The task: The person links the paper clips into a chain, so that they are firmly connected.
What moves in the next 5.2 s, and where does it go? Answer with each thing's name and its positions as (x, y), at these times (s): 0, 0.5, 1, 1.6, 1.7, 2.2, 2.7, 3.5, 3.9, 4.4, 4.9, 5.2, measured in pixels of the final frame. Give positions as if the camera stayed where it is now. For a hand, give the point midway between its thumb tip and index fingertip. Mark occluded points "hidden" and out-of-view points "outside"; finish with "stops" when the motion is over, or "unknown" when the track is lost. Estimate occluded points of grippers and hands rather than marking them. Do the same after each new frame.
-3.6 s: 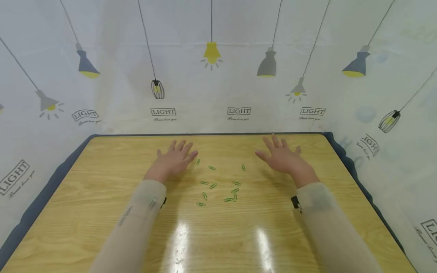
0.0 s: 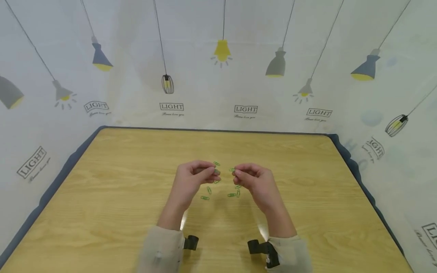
green paper clip: (216, 171) (217, 171) (218, 171) (218, 170) (218, 169) (218, 167) (220, 163) (220, 168) (220, 170) (220, 172) (219, 176) hidden
green paper clip: (234, 170) (229, 172) (227, 174) (232, 171) (231, 170) (235, 167) (227, 164) (222, 170) stops
right hand: (234, 169) (232, 170) (229, 171) (232, 168) (232, 168) (237, 163) (230, 163) (224, 168) stops

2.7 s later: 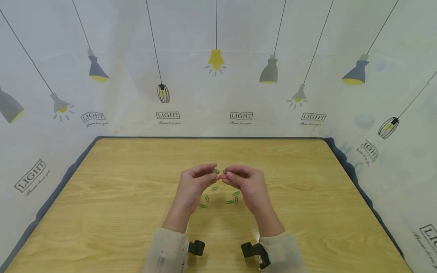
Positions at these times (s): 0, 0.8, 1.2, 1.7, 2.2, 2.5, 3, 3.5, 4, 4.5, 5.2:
green paper clip: (216, 171) (216, 176) (217, 177) (217, 180) (216, 184) hidden hidden hidden (217, 183) stops
green paper clip: (224, 171) (218, 177) (219, 178) (220, 180) (219, 179) (219, 178) (220, 178) (221, 177) (221, 176) stops
left hand: (217, 168) (216, 172) (216, 174) (216, 177) (218, 177) (219, 177) (219, 176) (220, 175) (217, 174) stops
right hand: (227, 170) (221, 175) (220, 177) (221, 177) (221, 177) (220, 177) (222, 176) (222, 176) (228, 170) (238, 174) (238, 184)

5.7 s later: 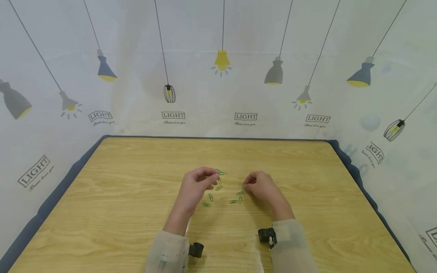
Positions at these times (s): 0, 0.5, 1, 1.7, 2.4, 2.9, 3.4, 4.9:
green paper clip: (244, 186) (242, 176) (234, 173) (224, 171) stops
right hand: (244, 183) (244, 174) (236, 172) (228, 169) stops

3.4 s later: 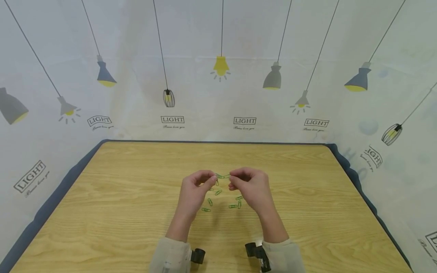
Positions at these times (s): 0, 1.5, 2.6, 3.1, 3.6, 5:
green paper clip: (218, 183) (221, 187) (213, 189) (212, 191) (208, 183) hidden
green paper clip: (221, 177) (222, 180) (213, 183) (213, 185) (208, 177) hidden
green paper clip: (227, 176) (225, 175) (217, 180) (217, 181) (213, 173) (221, 174)
green paper clip: (239, 198) (239, 198) (239, 198) (240, 198) (240, 199) (225, 175)
right hand: (230, 174) (227, 175) (240, 194) (241, 195) (242, 195) (228, 171)

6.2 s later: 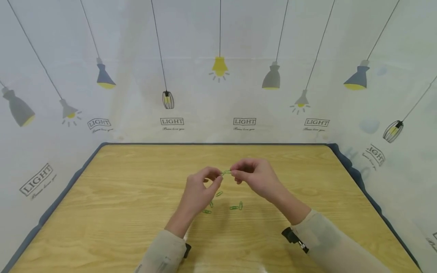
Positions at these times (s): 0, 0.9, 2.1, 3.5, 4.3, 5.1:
green paper clip: hidden (223, 198) hidden (203, 188) (209, 192) (209, 194)
green paper clip: hidden (220, 191) hidden hidden (207, 187) hidden
green paper clip: (222, 174) (221, 185) hidden hidden hidden hidden
green paper clip: (227, 172) (228, 176) (220, 177) (214, 174) stops
green paper clip: (241, 206) (241, 206) (241, 206) (242, 201) (222, 170) (219, 175)
left hand: (223, 174) (227, 176) (218, 178) (212, 174) (214, 175) (216, 176)
right hand: (232, 170) (231, 176) (239, 198) (242, 197) (224, 169) (221, 175)

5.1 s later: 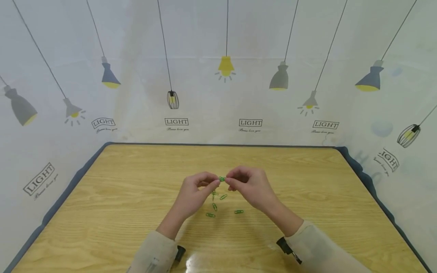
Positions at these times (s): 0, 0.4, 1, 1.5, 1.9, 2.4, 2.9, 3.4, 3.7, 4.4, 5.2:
green paper clip: (213, 197) hidden hidden hidden (215, 197) (229, 197) (231, 203) (215, 206) stops
green paper clip: hidden hidden hidden hidden (213, 192) (227, 192) (225, 200) (215, 201) stops
green paper clip: hidden hidden hidden hidden hidden (226, 187) (221, 197) hidden hidden hidden hidden
green paper clip: (224, 179) (225, 180) (224, 185) (222, 188) (225, 190) (225, 180) (230, 183) (228, 187) stops
left hand: (221, 179) (221, 180) (221, 183) (220, 183) (220, 181) (221, 178) (229, 182) (225, 186) stops
right hand: (226, 178) (227, 178) (226, 184) (224, 185) (226, 186) (228, 178) (231, 182) (236, 194) (239, 206) (242, 210) (241, 201)

